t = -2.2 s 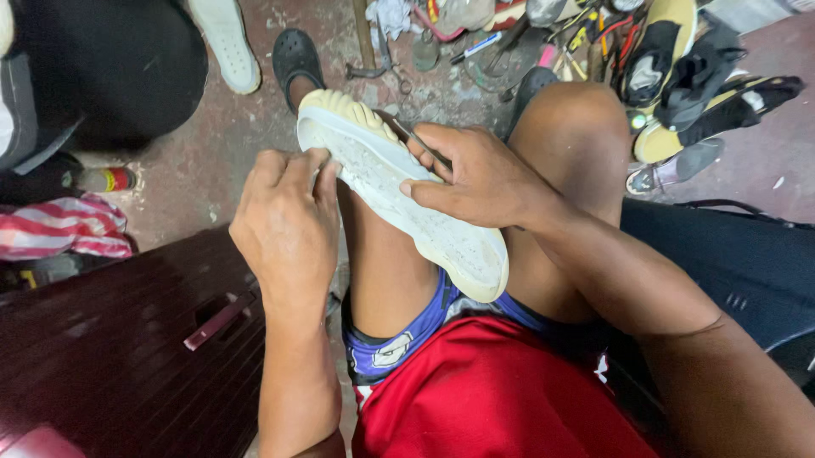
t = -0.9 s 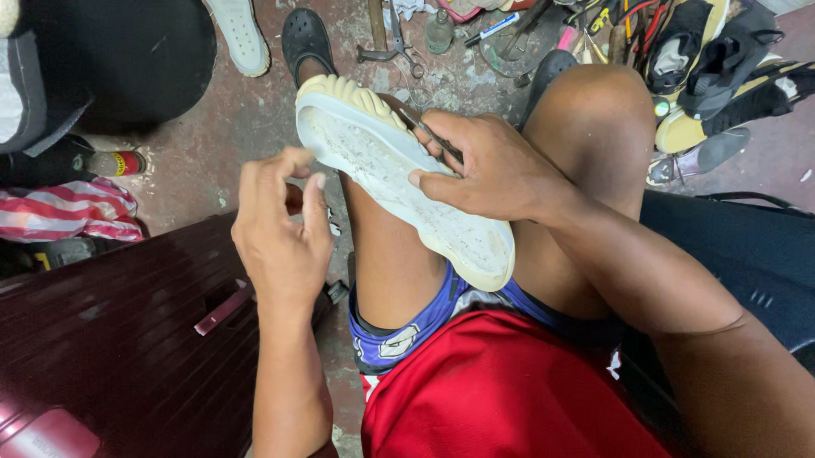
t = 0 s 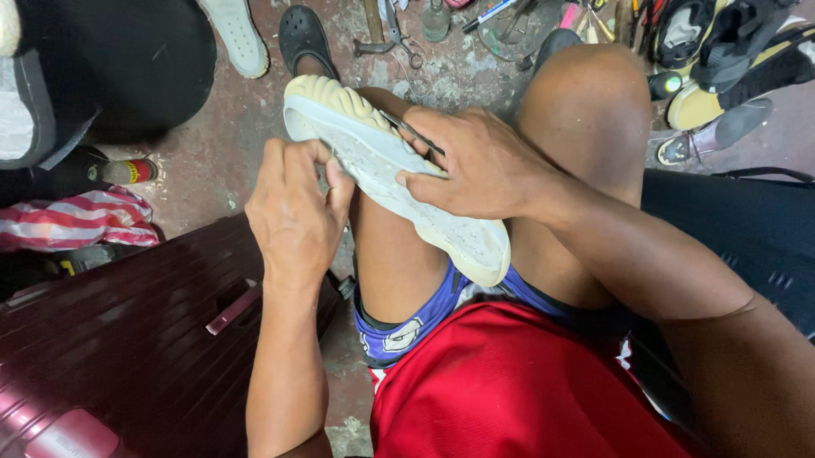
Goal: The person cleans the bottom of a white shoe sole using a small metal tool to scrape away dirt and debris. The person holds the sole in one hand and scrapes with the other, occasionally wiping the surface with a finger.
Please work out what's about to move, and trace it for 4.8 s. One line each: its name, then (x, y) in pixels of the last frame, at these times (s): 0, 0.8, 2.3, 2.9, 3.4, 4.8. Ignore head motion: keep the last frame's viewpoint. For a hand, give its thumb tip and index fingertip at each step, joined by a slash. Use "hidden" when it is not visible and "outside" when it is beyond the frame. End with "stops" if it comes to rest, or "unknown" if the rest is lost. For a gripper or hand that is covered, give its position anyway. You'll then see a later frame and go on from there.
thin metal scraping tool: (428, 144) (418, 148) (413, 150) (419, 148) (431, 139) (419, 144)
left hand: (335, 163)/(320, 155) (318, 171)/(308, 169) (329, 178)/(310, 163) (317, 179)/(314, 177) (280, 197)/(287, 207) (339, 193)/(328, 193)
right hand: (405, 182)/(419, 148) (396, 187)/(410, 153) (404, 189)/(413, 150) (417, 191)/(402, 144) (412, 178)/(423, 138) (420, 187)/(409, 147)

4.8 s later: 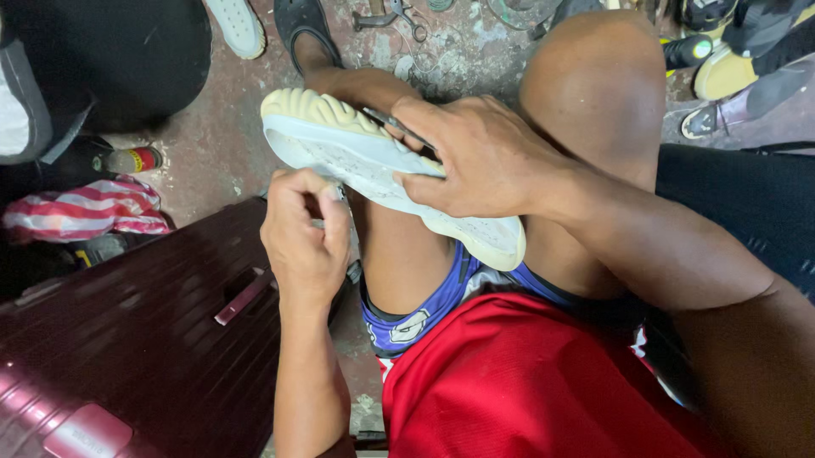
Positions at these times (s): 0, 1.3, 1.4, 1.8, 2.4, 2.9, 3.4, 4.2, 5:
white shoe sole with cream tread: (387, 176) (392, 184) (391, 182) (384, 179) (391, 182) (383, 181) (377, 211) (311, 119) (336, 112)
thin metal scraping tool: (413, 136) (408, 135) (409, 137) (410, 134) (398, 135) (402, 133) (417, 153) (339, 122) (409, 142)
left hand: (332, 190)/(320, 191) (335, 169)/(319, 165) (330, 176)/(315, 170) (309, 183)/(302, 173) (330, 164)/(317, 166) (319, 182)/(303, 181) (189, 165)/(245, 139) (155, 135)/(194, 62) (180, 121)/(210, 55)
right hand: (414, 182)/(402, 140) (401, 185)/(386, 136) (406, 186)/(382, 131) (398, 184)/(394, 132) (407, 190)/(380, 136) (404, 184)/(376, 124) (389, 206)/(376, 184) (334, 140)/(309, 99) (371, 157)/(299, 118)

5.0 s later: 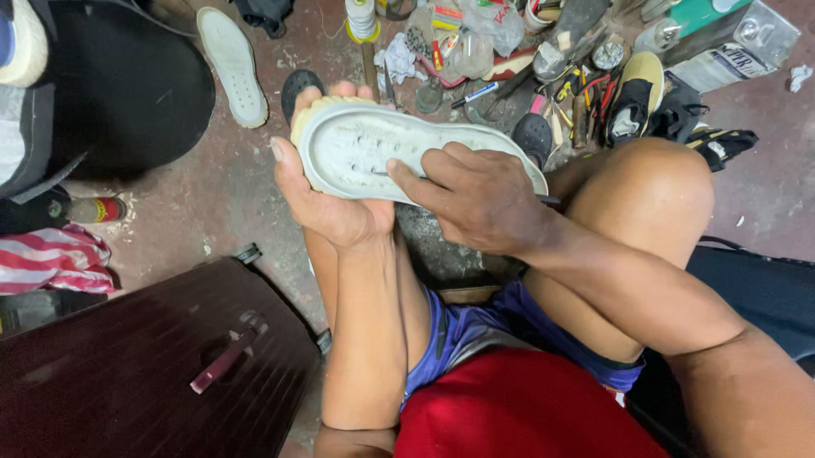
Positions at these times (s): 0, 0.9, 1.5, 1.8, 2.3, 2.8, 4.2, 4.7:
white shoe sole with cream tread: (414, 155) (415, 160) (411, 164) (397, 164) (403, 159) stops
thin metal scraping tool: (478, 187) (477, 195) (472, 197) (436, 178) (466, 191) (462, 183) (464, 187) (456, 186)
left hand: (269, 142)/(315, 91) (264, 148)/(315, 100) (259, 150)/(319, 104) (248, 154)/(302, 101) (250, 149)/(300, 98) (254, 151)/(303, 100) (256, 157)/(311, 107) (265, 158)/(315, 109)
right hand: (433, 198)/(386, 155) (431, 211)/(384, 177) (431, 217)/(381, 191) (430, 190)/(422, 167) (413, 200)/(376, 175) (423, 192)/(383, 166) (416, 195)/(388, 179) (410, 194)/(371, 177)

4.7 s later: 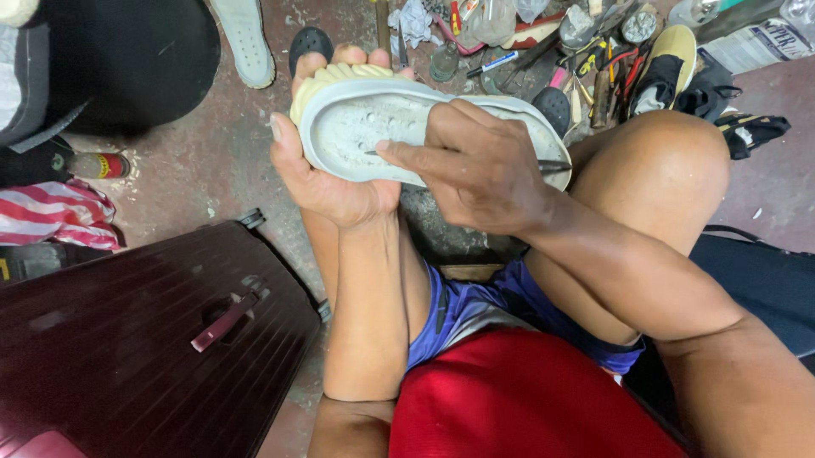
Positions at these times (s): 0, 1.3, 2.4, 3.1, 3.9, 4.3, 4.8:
white shoe sole with cream tread: (420, 131) (434, 136) (429, 184) (423, 181) (418, 186) stops
thin metal scraping tool: (469, 160) (484, 170) (475, 148) (452, 153) (449, 160) stops
left hand: (269, 123)/(322, 73) (285, 120)/(341, 73) (316, 147)/(307, 143) (362, 163)/(351, 159) (318, 192)/(329, 217) (374, 181)/(354, 178) (366, 178)/(353, 178)
right hand: (420, 168)/(380, 147) (429, 181)/(392, 162) (453, 184)/(449, 162) (441, 187)/(439, 160) (436, 192)/(432, 161) stops

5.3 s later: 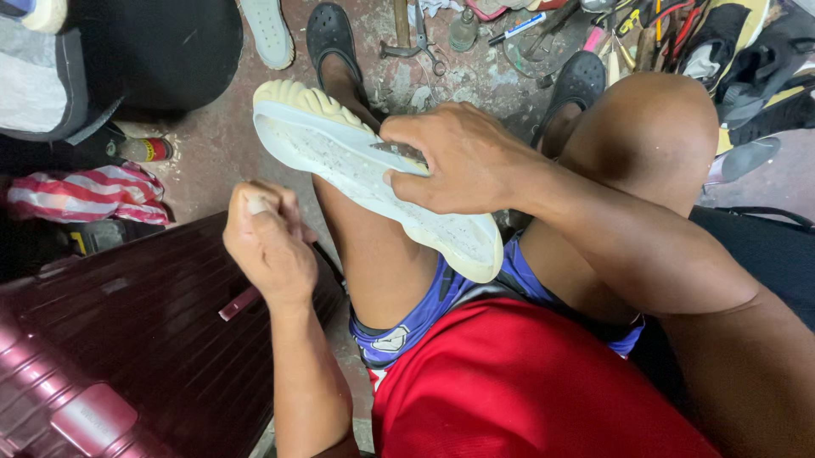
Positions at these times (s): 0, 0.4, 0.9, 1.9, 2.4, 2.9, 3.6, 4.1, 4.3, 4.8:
white shoe sole with cream tread: (377, 176) (374, 175) (380, 177) (403, 86) outside outside outside outside (474, 8) (438, 24)
thin metal scraping tool: (405, 150) (408, 140) (396, 115) (464, 56) outside outside outside outside (558, 28) (514, 37)
left hand: (264, 193)/(285, 210) (329, 174)/(310, 165) (193, 180)/(229, 209) (269, 192)/(290, 207) (359, 256)/(352, 253) (356, 261)/(353, 264) (343, 249)/(345, 258) (444, 143)/(436, 125) (478, 140)/(471, 117) (451, 130)/(445, 132)
right hand: (395, 182)/(400, 153) (392, 174)/(388, 148) (386, 140)/(387, 157) (437, 81)/(420, 78) outside outside outside outside (501, 26)/(515, 3) (469, 35)/(485, 7)

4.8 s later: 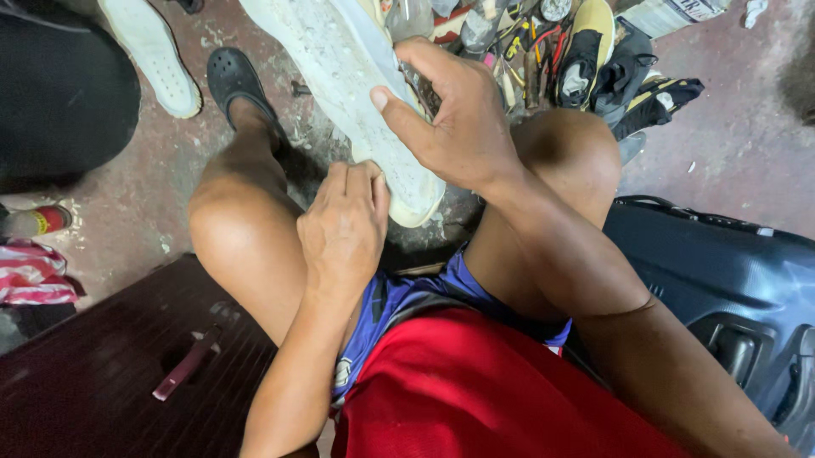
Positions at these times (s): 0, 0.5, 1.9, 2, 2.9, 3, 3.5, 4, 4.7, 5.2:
white shoe sole with cream tread: (350, 84) (407, 75) (409, 66) (412, 69) (353, 95) (345, 99) (366, 97) (378, 100) (391, 100) (399, 103)
thin metal scraping tool: (424, 92) (475, 61) (468, 45) (471, 44) (446, 58) (445, 80) (436, 183) (445, 188) (463, 179) (472, 200)
left hand: (378, 175)/(372, 178) (353, 175)/(354, 182) (395, 161)/(389, 159) (385, 164)/(379, 163) (315, 146)/(368, 104) (310, 145)/(358, 107) (309, 149)/(366, 113) (310, 144)/(373, 111) (319, 137)/(387, 106) (326, 139)/(394, 111)
right hand: (381, 93)/(393, 66) (426, 61)/(435, 57) (428, 49)/(437, 18) (438, 44)/(444, 20) (449, 44)/(431, 49) (414, 77)/(422, 81) (379, 187)/(357, 166) (391, 205)/(358, 179) (389, 209)/(357, 186) (396, 216)/(364, 193)

